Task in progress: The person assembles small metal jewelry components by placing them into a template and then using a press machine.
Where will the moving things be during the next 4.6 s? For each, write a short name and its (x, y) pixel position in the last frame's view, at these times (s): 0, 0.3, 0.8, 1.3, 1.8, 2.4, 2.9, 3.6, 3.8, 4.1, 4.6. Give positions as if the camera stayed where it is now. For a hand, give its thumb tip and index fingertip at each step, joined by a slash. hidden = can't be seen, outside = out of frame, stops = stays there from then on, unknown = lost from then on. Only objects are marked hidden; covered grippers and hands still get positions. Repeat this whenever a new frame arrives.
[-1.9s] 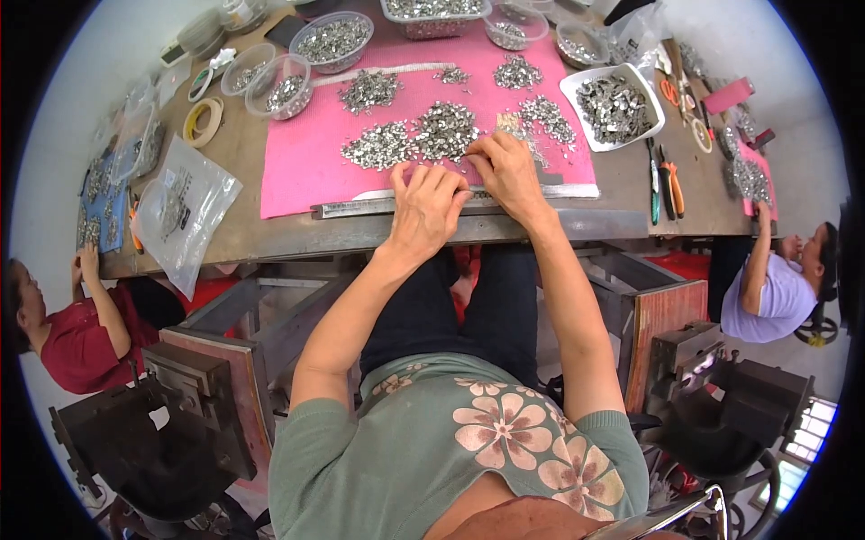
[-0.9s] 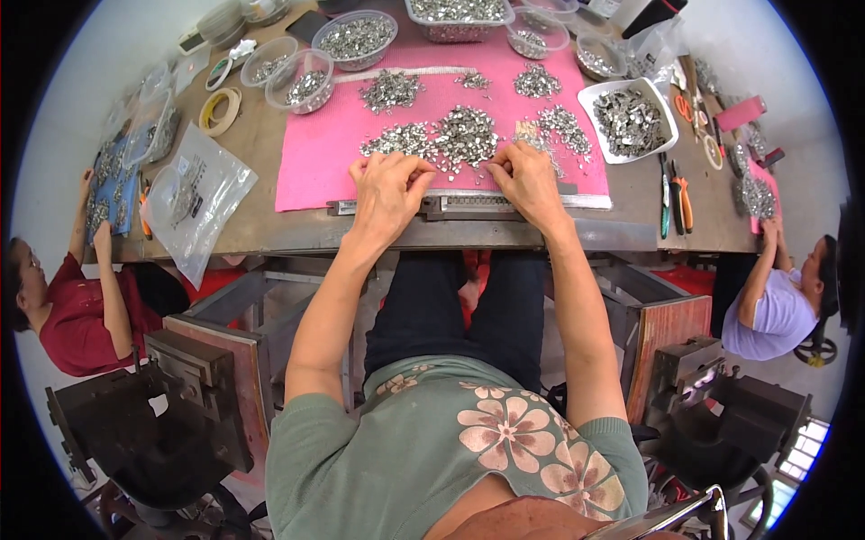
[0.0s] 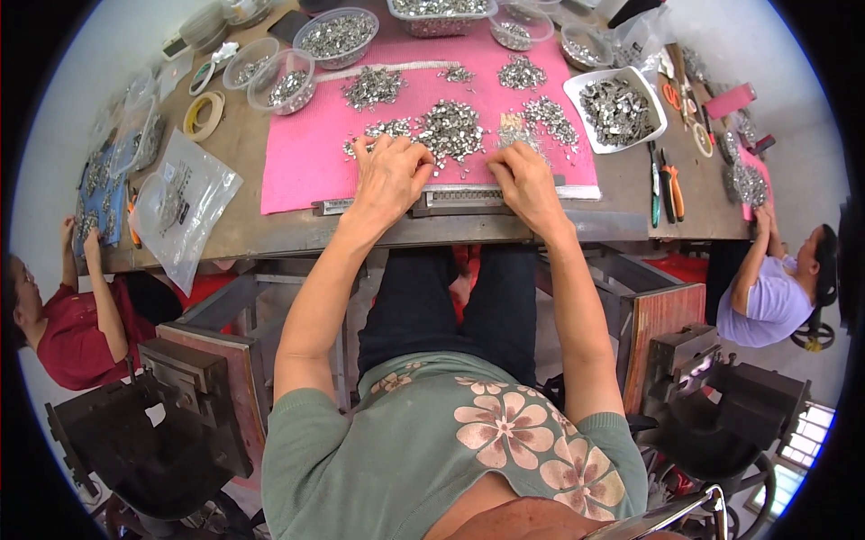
narrow metal template strip: (338, 207) (338, 207) (338, 207) (338, 207) (338, 207) (366, 205) (391, 220) (470, 204) (472, 202) (460, 203) (460, 203)
dark steel template base: (469, 201) (469, 201) (469, 201) (469, 201) (469, 201) (472, 201) (486, 202) (490, 211) (486, 211) (463, 211) (463, 211)
left hand: (428, 165)/(425, 161) (471, 188)/(467, 184) (480, 196)/(477, 189) (464, 188)/(462, 183) (483, 190)/(479, 183) (368, 209)/(359, 193) (404, 232)/(404, 199) (468, 218)/(472, 204) (468, 210)/(464, 199) (463, 174)/(457, 170) (428, 182)/(425, 181)
right hand: (489, 168)/(492, 164) (482, 150)/(491, 150) (502, 190)/(506, 188) (484, 147)/(490, 144) (503, 196)/(505, 174) (501, 189)/(504, 173) (531, 190)/(534, 181) (521, 225)/(521, 215) (522, 202)/(521, 194) (473, 168)/(471, 165) (468, 168)/(470, 162)

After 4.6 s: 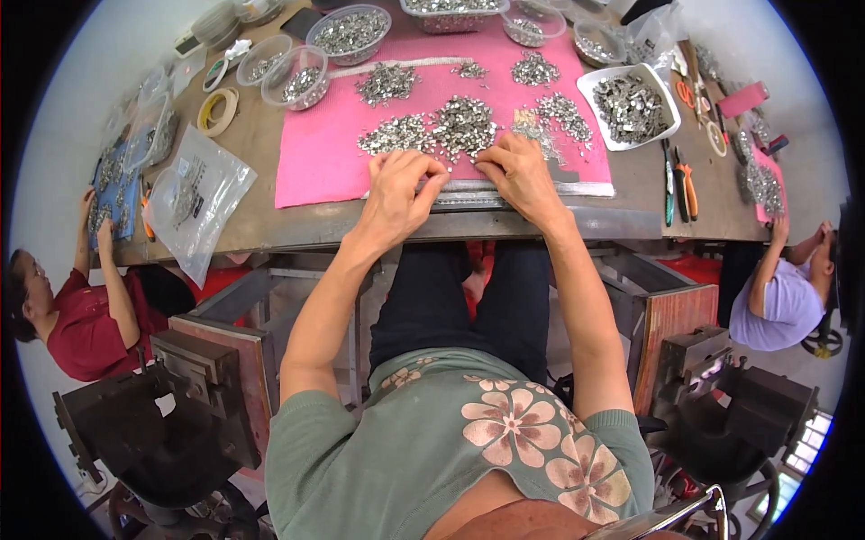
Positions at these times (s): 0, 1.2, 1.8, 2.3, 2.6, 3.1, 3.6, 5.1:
narrow metal template strip: (469, 198) (451, 202) (444, 205) (463, 200) stops
dark steel template base: (472, 207) (455, 210) (447, 213) (467, 207) stops
left hand: (441, 178)/(438, 176) (441, 212)/(439, 182) (441, 211)/(432, 192) (401, 140)/(397, 135) (407, 101)/(406, 79) (395, 75)/(396, 72) (443, 165)/(445, 160) (421, 174)/(418, 170)
right hand: (481, 164)/(483, 158) (460, 202)/(462, 196) (458, 209)/(457, 203) (479, 165)/(487, 165) (483, 170)/(485, 166) (486, 170)/(489, 166) (472, 204)/(474, 196) (479, 172)/(476, 167)

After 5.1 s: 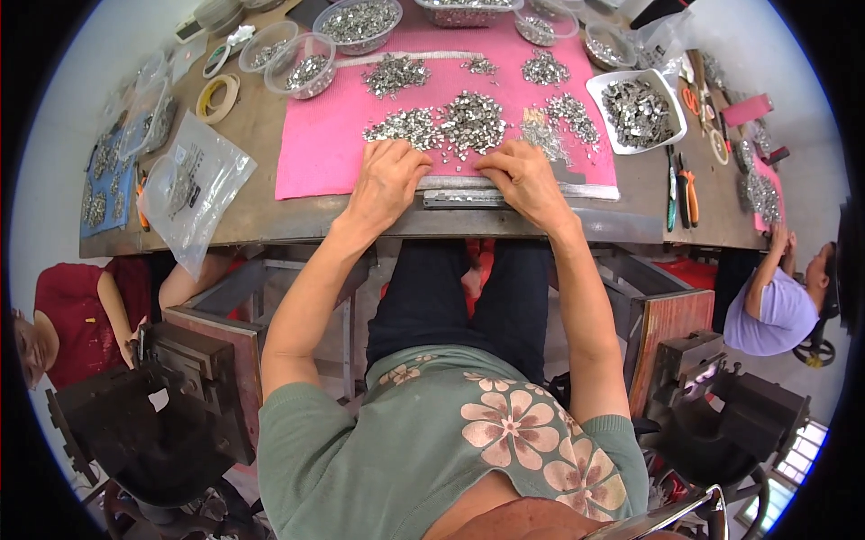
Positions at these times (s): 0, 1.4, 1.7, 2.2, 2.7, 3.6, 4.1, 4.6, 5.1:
narrow metal template strip: (473, 197) (465, 194) (463, 197) (463, 197) (463, 197) (463, 197) (463, 197) (463, 197) (498, 197)
dark steel template base: (477, 205) (467, 203) (467, 206) (467, 206) (467, 206) (467, 206) (467, 206) (467, 206) (502, 205)
left hand: (427, 169)/(424, 164) (457, 205)/(458, 191) (413, 126)/(412, 107) (396, 76)/(392, 69) (432, 116)/(434, 110) (412, 168)/(419, 158) (403, 168)/(404, 160) (427, 174)/(428, 166) (476, 200)/(479, 191)
right hand: (485, 169)/(483, 164) (480, 201)/(484, 195) (448, 170)/(455, 162) (483, 181)/(488, 177) (484, 197)/(489, 193) (441, 155)/(438, 150) (487, 162)/(492, 160) (496, 171)/(498, 169) (510, 187)/(513, 182)

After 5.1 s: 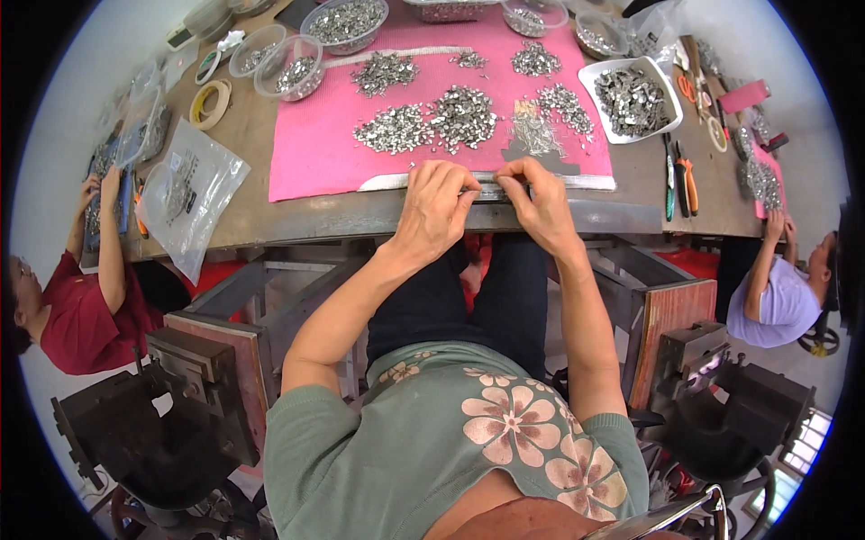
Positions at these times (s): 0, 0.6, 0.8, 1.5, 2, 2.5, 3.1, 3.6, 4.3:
narrow metal template strip: (484, 190) (466, 191) (462, 195) (503, 191) (508, 188) (508, 191) (486, 187) stops
dark steel template base: (488, 198) (469, 199) (466, 203) (508, 200) (514, 197) (511, 201) (490, 202) stops
left hand: (469, 195)/(472, 186) (447, 190)/(447, 178) (409, 164)/(405, 159) (477, 191)/(478, 184) (478, 190)/(479, 181) (473, 209)/(486, 191) (477, 79)/(471, 75) (471, 167)/(467, 163) (466, 172)/(467, 168)
right hand: (503, 180)/(507, 175) (489, 190)/(493, 186) (491, 195)/(493, 189) (527, 177)/(521, 169) (526, 174)/(521, 166) (522, 183)/(518, 174) (486, 78)/(485, 76) (480, 76)/(483, 73) (487, 86)/(493, 85)

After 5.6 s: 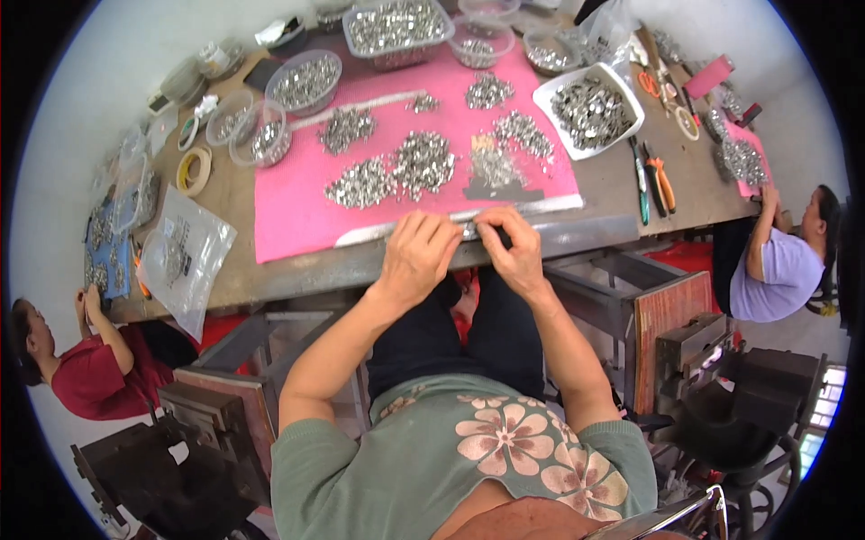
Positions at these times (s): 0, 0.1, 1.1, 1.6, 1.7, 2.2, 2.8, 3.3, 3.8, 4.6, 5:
narrow metal template strip: (464, 231) (462, 233) (446, 233) (446, 233) (446, 233) (446, 233) (471, 234) (467, 237) (460, 236) stops
left hand: (456, 240)/(454, 231) (457, 244)/(456, 232) (445, 116)/(440, 113) (443, 207)/(444, 201) (444, 205)/(444, 202) (446, 209)/(445, 205) (462, 230)/(462, 222) (466, 236)/(464, 222) (455, 236)/(455, 216) (470, 180)/(467, 173) (455, 212)/(452, 208)
right hand: (483, 225)/(483, 220) (482, 229)/(482, 223) (500, 108)/(507, 109) (485, 203)/(487, 200) (482, 221)/(484, 217) (484, 231)/(485, 225) (500, 221)/(494, 216) (498, 222)/(494, 218) (499, 196)/(494, 186) (487, 187)/(486, 181) (482, 191)/(486, 189)

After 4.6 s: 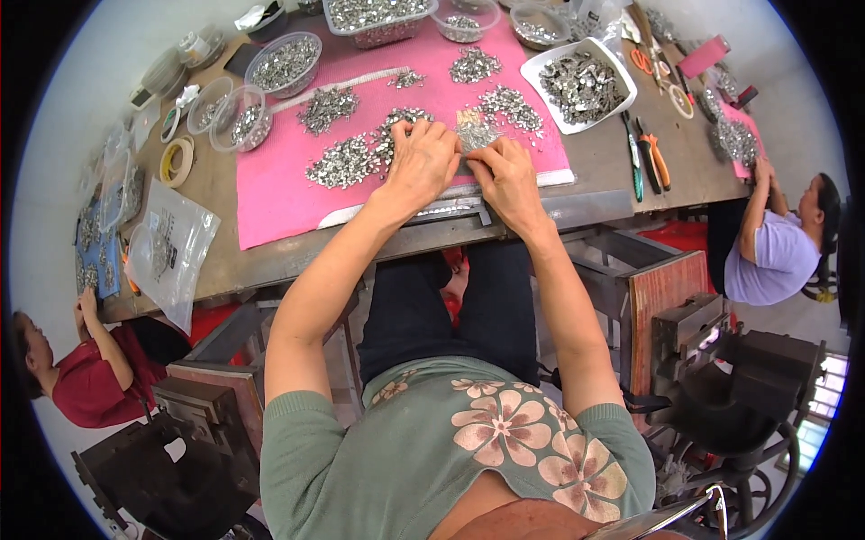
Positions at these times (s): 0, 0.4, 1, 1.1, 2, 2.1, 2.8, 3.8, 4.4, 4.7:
left hand: (456, 156)/(453, 149) (440, 189)/(437, 185) (443, 207)/(441, 201) (443, 206)/(441, 201) (442, 205)/(439, 199) (441, 202)/(437, 197) (451, 195)/(448, 193) (436, 182)/(433, 178) (442, 208)/(440, 203) (449, 213)/(449, 204)
right hand: (473, 162)/(472, 156) (468, 167)/(472, 164) (468, 203)/(473, 199) (469, 203)/(474, 200) (472, 208)/(472, 198) (468, 209)/(468, 199) (468, 192)/(470, 188) (468, 150)/(465, 144) (475, 197)/(476, 194) (471, 201)/(474, 197)

